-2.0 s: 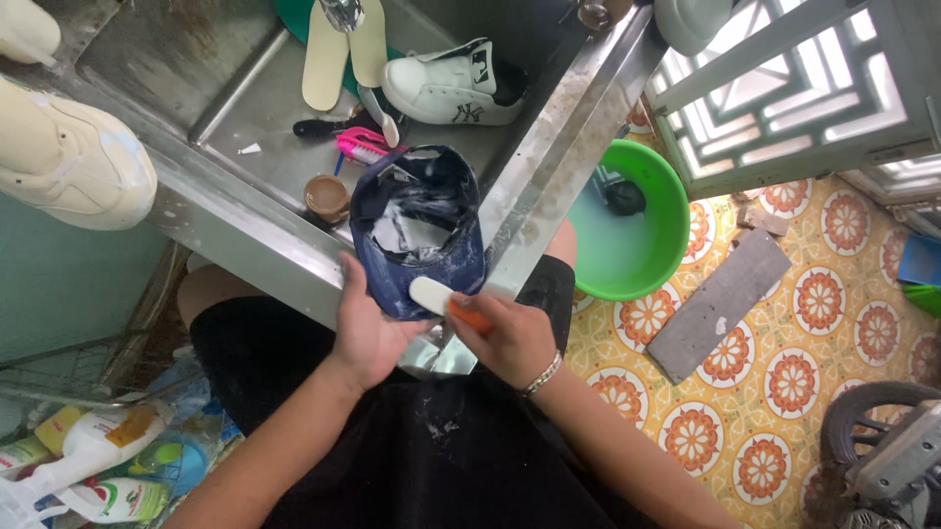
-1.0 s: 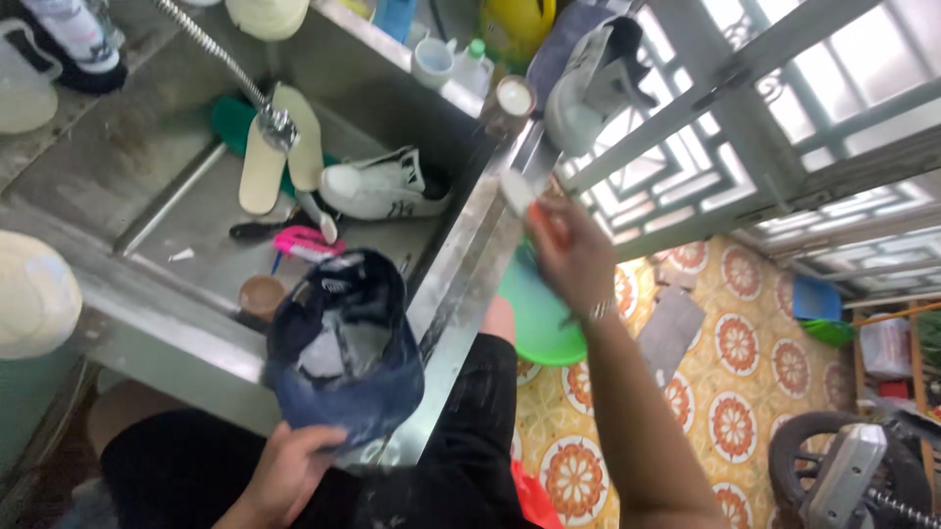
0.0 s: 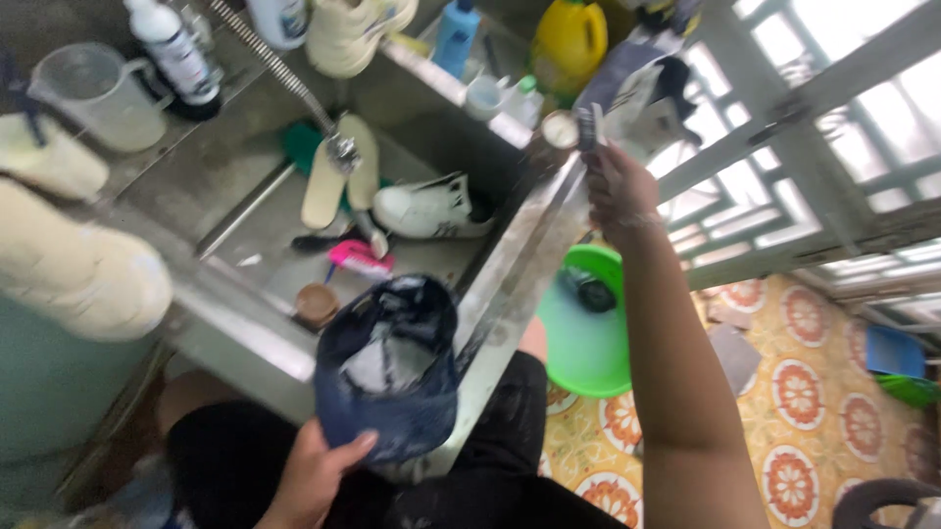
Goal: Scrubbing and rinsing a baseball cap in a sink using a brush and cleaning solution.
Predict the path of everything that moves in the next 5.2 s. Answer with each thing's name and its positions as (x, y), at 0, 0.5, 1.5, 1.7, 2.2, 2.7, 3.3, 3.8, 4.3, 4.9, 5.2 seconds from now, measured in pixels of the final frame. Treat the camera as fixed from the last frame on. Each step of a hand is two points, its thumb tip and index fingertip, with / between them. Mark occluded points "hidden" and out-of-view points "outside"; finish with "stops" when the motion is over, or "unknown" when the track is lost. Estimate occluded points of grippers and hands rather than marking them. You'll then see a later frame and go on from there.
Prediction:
navy blue baseball cap: (388, 367) (396, 347) (400, 377) (412, 374) (425, 355) (405, 357) (404, 348) (401, 356) (405, 347) (392, 344) (388, 348)
white scrub brush with orange handle: (593, 144) (490, 343) (533, 354) (544, 363) (548, 329) (512, 315) (424, 410) (415, 404) (384, 426) (397, 396) (410, 389)
left hand: (370, 436)/(372, 413) (346, 387)/(334, 371) (268, 342)/(333, 325) (349, 368)/(349, 348) (329, 376)/(355, 378) (359, 419)/(363, 386) (382, 431)/(382, 388) (380, 446)/(388, 397) (384, 444)/(391, 414) (375, 435)/(383, 394) (359, 437)/(366, 392)
right hand: (609, 141)/(588, 160) (445, 378)/(471, 364) (479, 385)/(500, 365) (489, 385)/(510, 358) (503, 342)/(527, 330) (462, 328)/(484, 307) (428, 426)/(436, 401) (412, 430)/(420, 404) (391, 449)/(390, 420) (390, 435)/(400, 411) (405, 414)/(415, 393)

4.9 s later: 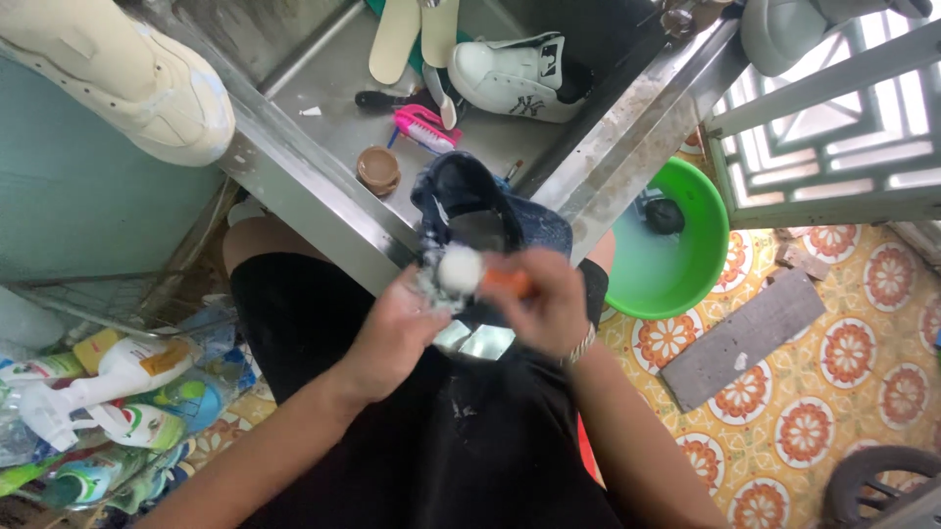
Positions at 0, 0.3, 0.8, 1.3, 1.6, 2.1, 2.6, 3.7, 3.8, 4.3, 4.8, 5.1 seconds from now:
navy blue baseball cap: (482, 220) (478, 223) (473, 222) (455, 217) (440, 212) (444, 207) (464, 200) (468, 218) (472, 211) (520, 240) (524, 272) (530, 257)
white scrub brush with orange handle: (484, 275) (494, 270) (483, 282) (551, 269) (473, 276) (455, 355) (487, 317) (452, 282) (477, 270) (486, 289) (495, 308) (506, 301)
left hand: (453, 309)/(466, 270) (437, 308)/(449, 265) (437, 306)/(440, 250) (418, 289)/(429, 227) (399, 289)/(416, 233) (433, 262)/(412, 239) (432, 277)/(424, 230) (429, 291)/(422, 215) (434, 288)/(422, 217) (435, 291)/(475, 227) (466, 262)/(474, 215) (475, 276)/(486, 231)
right hand: (470, 311)/(485, 290) (485, 294)/(498, 276) (473, 304)/(483, 287) (523, 281)/(541, 260) (449, 311)/(440, 275) (433, 294)/(461, 310) (446, 298)/(478, 301) (449, 297)/(457, 279) (466, 292)/(469, 274) (517, 267)/(532, 252) (488, 314)/(505, 302) (513, 304)/(521, 293)

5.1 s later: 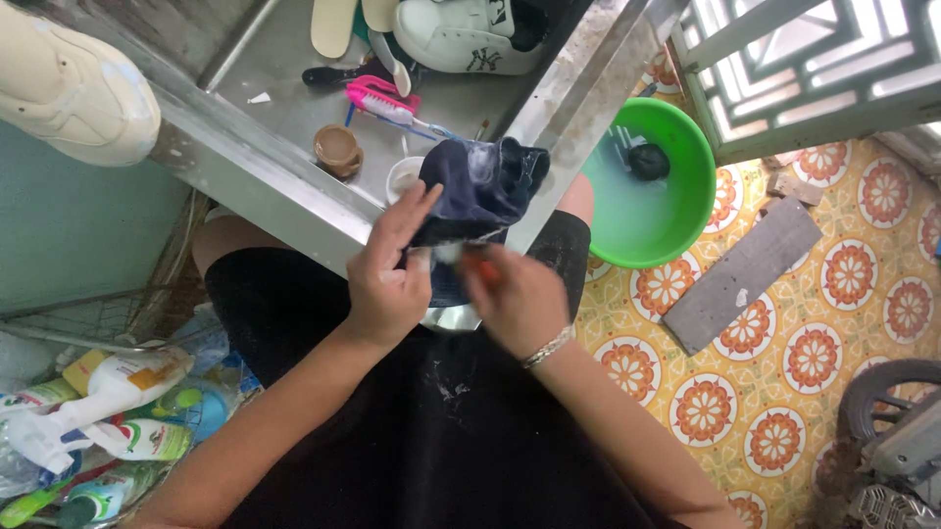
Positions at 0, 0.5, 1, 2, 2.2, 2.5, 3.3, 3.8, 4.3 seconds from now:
navy blue baseball cap: (473, 209) (492, 229) (471, 219) (470, 215) (458, 214) (445, 212) (318, 122) (349, 135) (450, 155)
white scrub brush with orange handle: (463, 260) (495, 271) (508, 236) (500, 233) (502, 235) (484, 222) (480, 171) (477, 137) (457, 210)
left hand: (423, 237)/(421, 186) (421, 245)/(428, 212) (450, 266)/(437, 239) (451, 287)/(427, 265) (431, 246)/(363, 219) (423, 249)/(415, 228) (310, 181)/(307, 179) (334, 196)/(324, 186) (412, 215)/(405, 186)
right hand: (470, 261)/(478, 250) (477, 274)/(491, 268) (500, 240)/(512, 229) (465, 255)/(496, 242) (471, 244)/(496, 237) (473, 228)/(496, 223) (389, 182)/(402, 172) (482, 161)/(486, 133) (453, 220)/(467, 207)

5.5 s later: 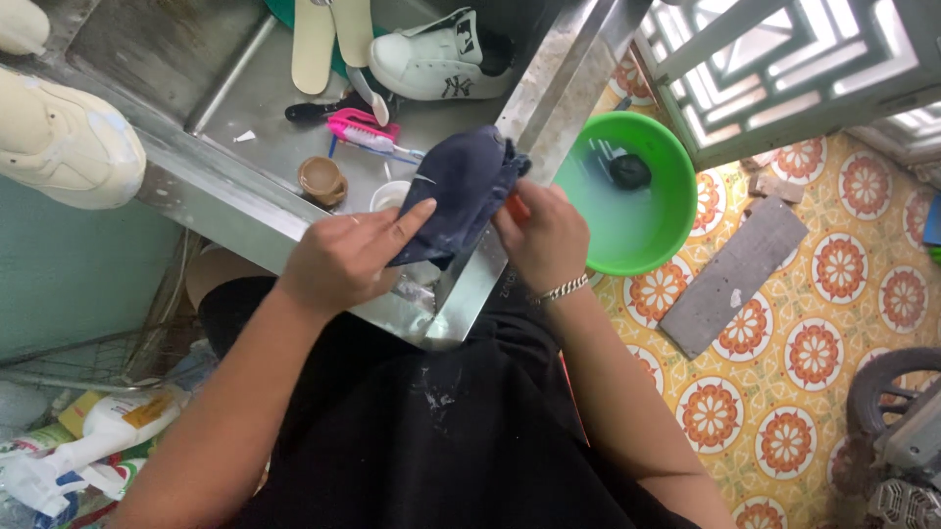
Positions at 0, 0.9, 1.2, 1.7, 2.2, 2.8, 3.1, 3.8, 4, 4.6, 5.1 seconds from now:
navy blue baseball cap: (456, 194) (457, 195) (454, 181) (447, 194) (425, 238) (408, 233) (402, 249) (379, 227) (392, 264) (378, 238) (394, 251)
white scrub brush with orange handle: (515, 207) (457, 256) (496, 228) (538, 191) (478, 138) (466, 200) (446, 196) (439, 216) (412, 225) (406, 229) (410, 248)
left hand: (395, 247)/(427, 199) (419, 239)/(421, 184) (407, 228)/(408, 178) (396, 237)/(385, 203) (389, 209)/(433, 147) (403, 220)/(394, 177) (356, 203)/(376, 167) (378, 279)/(388, 286) (374, 295)/(407, 283) (370, 320)/(407, 267) (364, 347)/(406, 254)
right hand: (493, 205)/(510, 195) (449, 260)/(468, 254) (490, 228)/(504, 222) (466, 213)/(508, 198) (426, 203)/(464, 161) (431, 213)/(449, 179) (426, 225)/(437, 187) (445, 245)/(444, 205) (420, 245)/(416, 210) (405, 244)/(405, 214) (411, 264)/(408, 227)

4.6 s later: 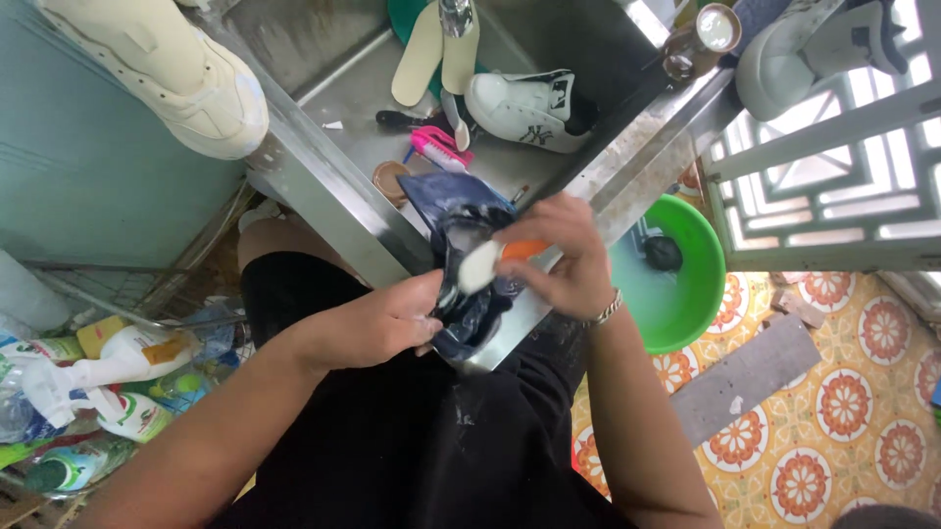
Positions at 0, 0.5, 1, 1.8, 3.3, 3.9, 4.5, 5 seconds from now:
navy blue baseball cap: (465, 257) (480, 273) (494, 272) (492, 275) (501, 251) (502, 285) stops
white scrub brush with orange handle: (498, 257) (499, 275) (480, 304) (474, 315) (517, 289) (540, 251) (529, 253) (529, 260)
left hand: (438, 331)/(483, 290) (431, 355)/(489, 279) (444, 363)/(491, 278) (434, 363)/(486, 283) (443, 343)/(494, 248) (433, 370)/(504, 275) (425, 367)/(495, 288) (423, 378)/(500, 283)
right hand: (494, 270)/(501, 243) (496, 290)/(503, 256) (480, 322)/(485, 286) (473, 332)/(478, 296) (512, 301)/(523, 275) (529, 257)/(551, 237) (518, 263)/(542, 242) (519, 269)/(538, 252)

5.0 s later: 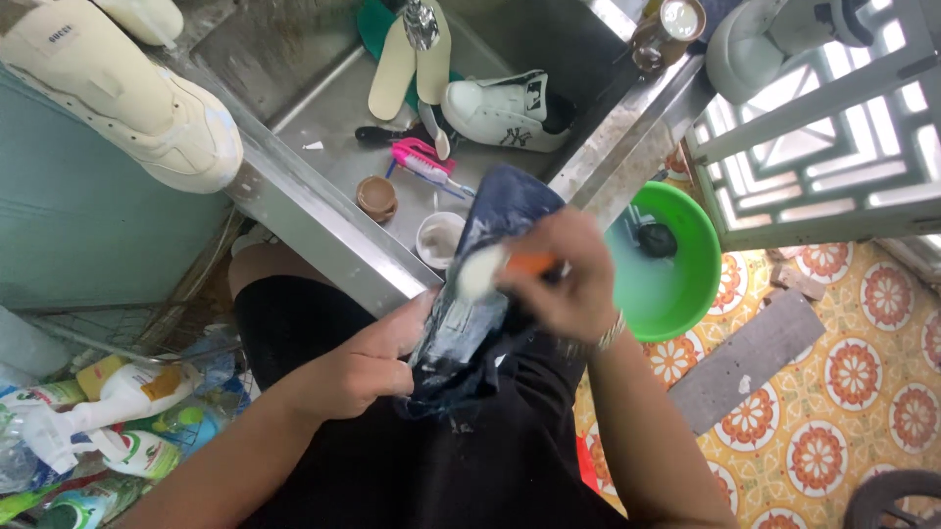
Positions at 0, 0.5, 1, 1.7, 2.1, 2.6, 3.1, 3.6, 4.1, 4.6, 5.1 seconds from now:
navy blue baseball cap: (473, 297) (477, 278) (474, 269) (466, 251) (459, 239) (403, 127) (456, 137) (355, 105) (365, 111) (379, 124) (407, 107)
white scrub brush with orange handle: (503, 266) (460, 322) (444, 340) (510, 269) (440, 314) (508, 137) (561, 118) (490, 183) (442, 260) (476, 210) (481, 117)
left hand: (407, 391)/(478, 290) (420, 375)/(464, 294) (417, 371)/(454, 294) (408, 374)/(451, 260) (394, 354)/(431, 256) (332, 182)/(380, 113) (373, 138)/(395, 125) (303, 98)/(338, 82) (314, 91)/(349, 73) (340, 100)/(370, 84) (399, 115)/(414, 91)
right hand: (494, 275)/(511, 257) (461, 335)/(472, 305) (446, 358)/(454, 321) (498, 271)/(517, 260) (431, 327)/(447, 297) (504, 145)/(516, 133) (494, 141)/(507, 133) (489, 186)/(497, 177) (458, 267)/(457, 260) (483, 212)/(487, 209) (478, 127)/(487, 109)

